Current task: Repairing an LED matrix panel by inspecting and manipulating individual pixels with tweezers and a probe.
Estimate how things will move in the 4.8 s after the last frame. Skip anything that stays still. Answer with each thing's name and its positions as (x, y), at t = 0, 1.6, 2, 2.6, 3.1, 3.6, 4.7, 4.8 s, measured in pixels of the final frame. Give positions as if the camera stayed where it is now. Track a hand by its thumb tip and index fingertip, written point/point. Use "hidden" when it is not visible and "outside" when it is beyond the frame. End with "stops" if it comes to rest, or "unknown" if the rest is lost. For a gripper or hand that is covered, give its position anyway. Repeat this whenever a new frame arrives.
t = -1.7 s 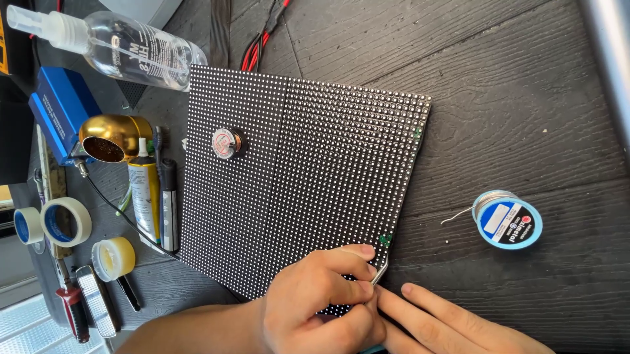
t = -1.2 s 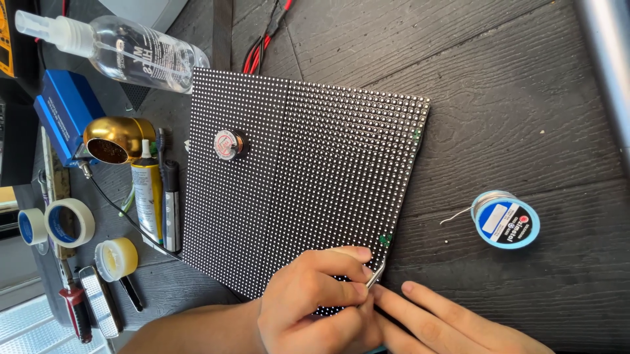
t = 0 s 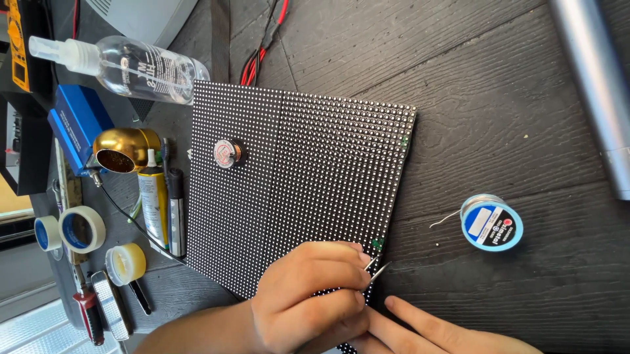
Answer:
curved metal tweezers: (372, 277) (373, 272) (367, 275) (363, 275) (362, 277) (360, 279) (305, 315) (306, 315)
left hand: (358, 316)/(357, 300) (360, 312)/(354, 300) (352, 307)/(349, 299) (348, 312)/(347, 301) (345, 315)/(346, 301) (346, 314)/(345, 303) (347, 312)/(340, 295) (341, 303)/(343, 290)

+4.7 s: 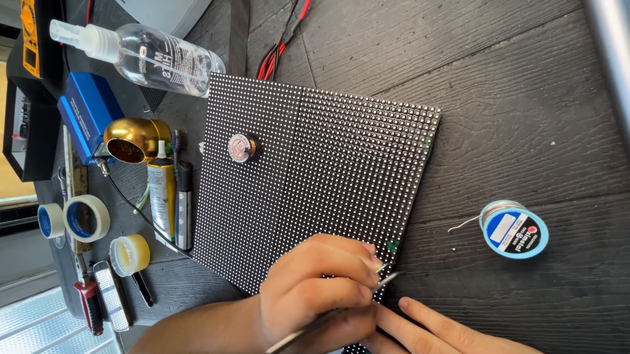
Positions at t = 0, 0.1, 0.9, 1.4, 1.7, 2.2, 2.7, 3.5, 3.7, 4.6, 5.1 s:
curved metal tweezers: (330, 314) (332, 313) (335, 298) (338, 303) (336, 304) (337, 304) (338, 309) (341, 322) (346, 328) outside (388, 273)
left hand: (373, 313)/(366, 295) (368, 304)/(370, 290) (371, 286)/(355, 281) (370, 297)/(355, 290) (367, 292)/(354, 291) (368, 292)/(355, 289) (366, 299)/(356, 292) (369, 311)/(359, 300) (367, 316)/(363, 300) outside (383, 346)/(381, 314)

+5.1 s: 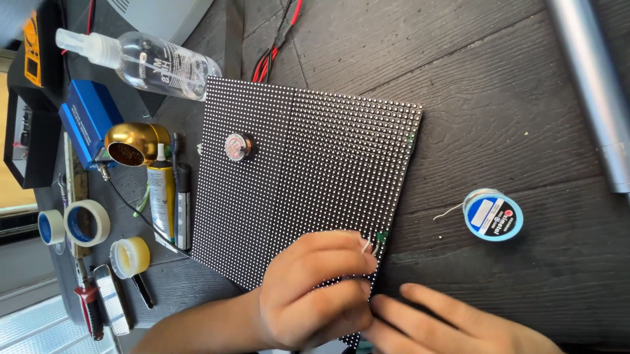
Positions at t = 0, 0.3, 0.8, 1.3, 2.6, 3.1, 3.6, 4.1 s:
curved metal tweezers: (366, 250) (377, 256) (381, 261) (386, 315) (362, 328) (370, 257) (377, 257) (380, 255)
left hand: (361, 313)/(361, 288) (374, 315)/(368, 291) (376, 311)/(369, 294) outside/(373, 337) outside/(352, 344) (368, 307)/(363, 290) (378, 312)/(368, 290) (381, 305)/(368, 290)
right hand: (401, 346)/(369, 324) (406, 348)/(360, 325) (428, 339)/(396, 328) (405, 315)/(399, 293) (420, 321)/(418, 315) (404, 342)/(365, 322) stops

